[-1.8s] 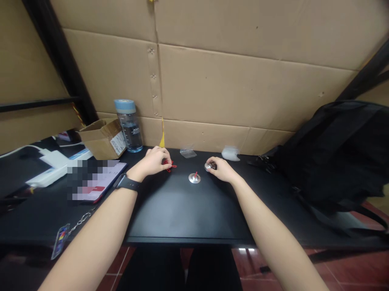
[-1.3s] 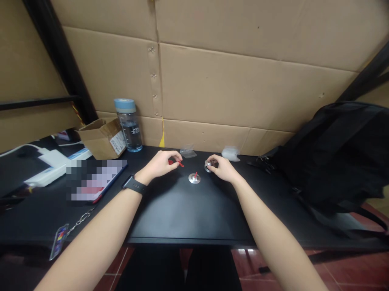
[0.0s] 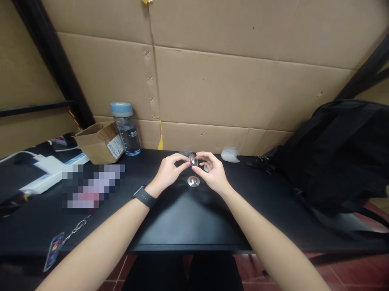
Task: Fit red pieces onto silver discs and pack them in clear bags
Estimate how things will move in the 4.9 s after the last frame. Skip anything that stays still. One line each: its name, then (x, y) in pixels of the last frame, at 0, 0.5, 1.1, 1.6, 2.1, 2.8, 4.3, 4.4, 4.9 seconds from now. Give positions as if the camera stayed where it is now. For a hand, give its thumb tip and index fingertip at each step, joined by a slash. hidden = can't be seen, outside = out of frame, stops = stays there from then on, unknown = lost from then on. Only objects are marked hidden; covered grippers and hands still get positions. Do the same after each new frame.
silver disc with red stem: (193, 181) (193, 181) (193, 181) (193, 181) (193, 181) (194, 177) (208, 162) (208, 162) (207, 167)
silver disc: (193, 159) (192, 162) (194, 164) (192, 173) (191, 175) (187, 168) (205, 161) (205, 161) (204, 166)
small red piece: (190, 162) (191, 163) (192, 165) (193, 169) (192, 171) (184, 167) (200, 161) (201, 160) hidden
clear plastic bag: (185, 154) (185, 154) (185, 154) (185, 154) (185, 154) (185, 154) (185, 154) (185, 154) (197, 170)
left hand: (191, 163)/(191, 163) (191, 163)/(191, 162) (192, 164)/(193, 165) (190, 168)/(192, 168) (192, 176)/(193, 175) (185, 167)/(185, 169) (192, 172)/(190, 163) (191, 172)/(190, 163) (192, 185)/(192, 182)
right hand: (194, 168)/(197, 156) (192, 170)/(195, 160) (196, 164)/(193, 166) (195, 170)/(194, 172) (194, 170)/(193, 172) (198, 175)/(197, 177) (202, 164)/(202, 154) (203, 165)/(202, 154) (205, 172)/(202, 161)

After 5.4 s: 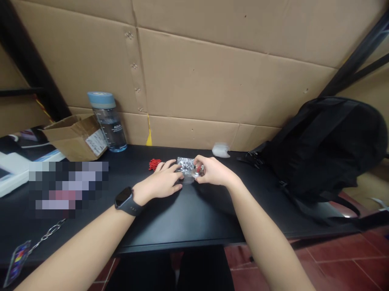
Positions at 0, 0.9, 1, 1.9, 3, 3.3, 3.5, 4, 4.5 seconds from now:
silver disc with red stem: (197, 171) (198, 178) (198, 178) (199, 174) (188, 170) (186, 172) (186, 172) (186, 172) (185, 167)
silver disc: (195, 171) (197, 178) (197, 178) (198, 174) (187, 170) (185, 172) (185, 172) (185, 172) (184, 167)
clear plastic bag: (187, 169) (185, 175) (186, 175) (185, 174) (186, 180) (186, 181) (184, 178) (184, 170) (182, 169)
left hand: (181, 185)/(184, 180) (169, 184)/(189, 185) (168, 185)/(190, 186) (178, 195)/(191, 187) (177, 186)/(182, 184) (177, 179)/(181, 173) (179, 176)/(179, 175) (180, 169)/(179, 162) (177, 167)/(180, 157)
right hand: (199, 180)/(193, 168) (197, 190)/(198, 182) (197, 190)/(198, 182) (196, 186)/(200, 179) (186, 173)/(185, 167) (197, 175)/(192, 170) (192, 177)/(192, 175) (193, 172)/(185, 163) (189, 166)/(187, 160)

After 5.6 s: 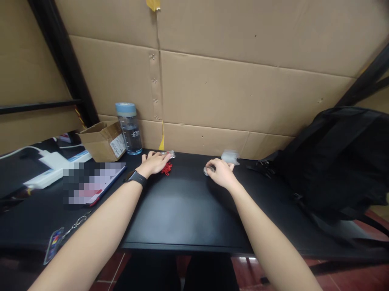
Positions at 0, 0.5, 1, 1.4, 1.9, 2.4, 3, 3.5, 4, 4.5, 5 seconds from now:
silver disc: hidden (207, 170) (207, 168) (206, 163) (202, 163) (195, 164) (192, 164) (192, 163) (191, 165) (194, 167) (190, 174)
small red piece: hidden hidden (167, 167) (169, 157) (180, 161) (186, 162) (190, 164) (191, 165) (192, 166) (193, 167) (193, 172)
left hand: (171, 154)/(170, 154) (169, 161)/(168, 161) (170, 168)/(169, 168) (175, 158)/(175, 159) (184, 162)/(184, 162) (188, 161)/(187, 163) (190, 163)/(191, 164) (190, 163)/(191, 165) (188, 165)/(190, 167) (193, 165)/(193, 167) (194, 176)/(195, 172)
right hand: (209, 169)/(207, 169) (208, 173)/(206, 167) (208, 170)/(207, 165) (207, 168)/(206, 161) (202, 167)/(203, 160) (196, 169)/(197, 161) (192, 171)/(196, 162) (192, 172)/(197, 166) (190, 172)/(193, 164) (195, 165)/(193, 169) (197, 169)/(196, 173)

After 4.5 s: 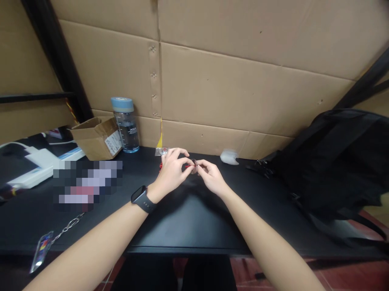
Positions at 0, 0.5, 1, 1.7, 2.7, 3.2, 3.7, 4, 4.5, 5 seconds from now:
silver disc: (195, 167) (190, 174) (195, 182) stops
small red piece: (194, 167) (194, 172) (196, 181) stops
silver disc: hidden hidden (207, 170) (207, 168) (195, 162) (193, 160) (193, 162) (193, 162) (195, 162) (191, 169)
small red piece: hidden hidden hidden (166, 168) (191, 162) (190, 162) (190, 163) (190, 164) (194, 162) (189, 173)
left hand: (193, 165)/(193, 166) (194, 176)/(195, 172) (164, 171)/(166, 169) (166, 164)/(165, 166) (191, 161)/(191, 162) (189, 163)/(192, 163) (189, 163)/(192, 162) (189, 163)/(191, 163) (192, 161)/(192, 161) (190, 158)/(191, 161)
right hand: (196, 165)/(193, 169) (197, 169)/(196, 172) (206, 174)/(203, 168) (208, 171)/(204, 168) (195, 169)/(196, 157) (193, 169)/(196, 158) (193, 170)/(195, 159) (193, 170)/(196, 160) (199, 161)/(195, 163) (195, 168)/(194, 169)

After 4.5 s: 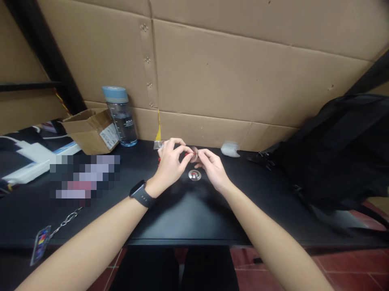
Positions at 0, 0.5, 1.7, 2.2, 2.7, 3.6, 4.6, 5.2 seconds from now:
silver disc: (194, 175) (194, 175) (195, 166) (194, 162) (194, 162) (200, 184) stops
small red piece: (195, 174) (195, 174) (198, 164) (198, 163) (197, 162) (204, 183) stops
silver disc: (194, 155) (191, 163) (188, 161) (191, 161) (192, 161) (195, 180) stops
small red piece: (193, 155) (188, 166) (183, 159) (188, 160) hidden hidden hidden hidden
clear plastic bag: hidden hidden hidden hidden hidden (229, 147) (219, 146) (183, 157)
left hand: (191, 154)/(191, 155) (189, 151)/(190, 154) (185, 159)/(184, 161) (192, 160)/(190, 162) (192, 162)/(190, 164) (167, 154)/(167, 152) (178, 156)/(179, 154) (181, 168)/(188, 167)
right hand: (199, 154)/(195, 157) (195, 161)/(193, 163) (196, 164)/(196, 165) (193, 161)/(196, 156) (190, 170)/(191, 155) (219, 158)/(218, 155) (224, 149)/(221, 151) (204, 193)/(193, 173)

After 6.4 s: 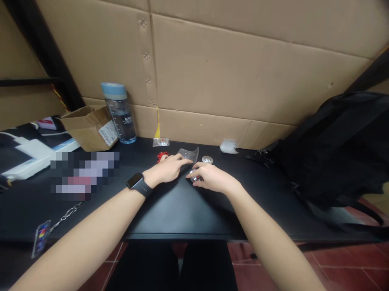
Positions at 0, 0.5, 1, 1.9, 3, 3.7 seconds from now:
silver disc: (196, 178) (199, 179) (204, 173) (204, 166) (198, 171) (194, 164)
silver disc: (193, 177) (197, 175) (201, 174) (201, 166) (196, 171) (192, 164)
small red piece: hidden hidden (199, 178) (198, 168) hidden hidden
clear plastic bag: (188, 156) (188, 157) (189, 161) (189, 162) (192, 165) (192, 168)
left hand: (179, 167)/(192, 163) (180, 168)/(190, 167) (180, 169)/(192, 170) (183, 171)/(194, 170) (185, 187)/(198, 183) (185, 180)/(194, 180)
right hand: (195, 183)/(187, 179) (202, 181)/(191, 180) (205, 180)/(198, 171) (204, 171)/(197, 165) (203, 175)/(196, 168) (194, 168)/(192, 162)

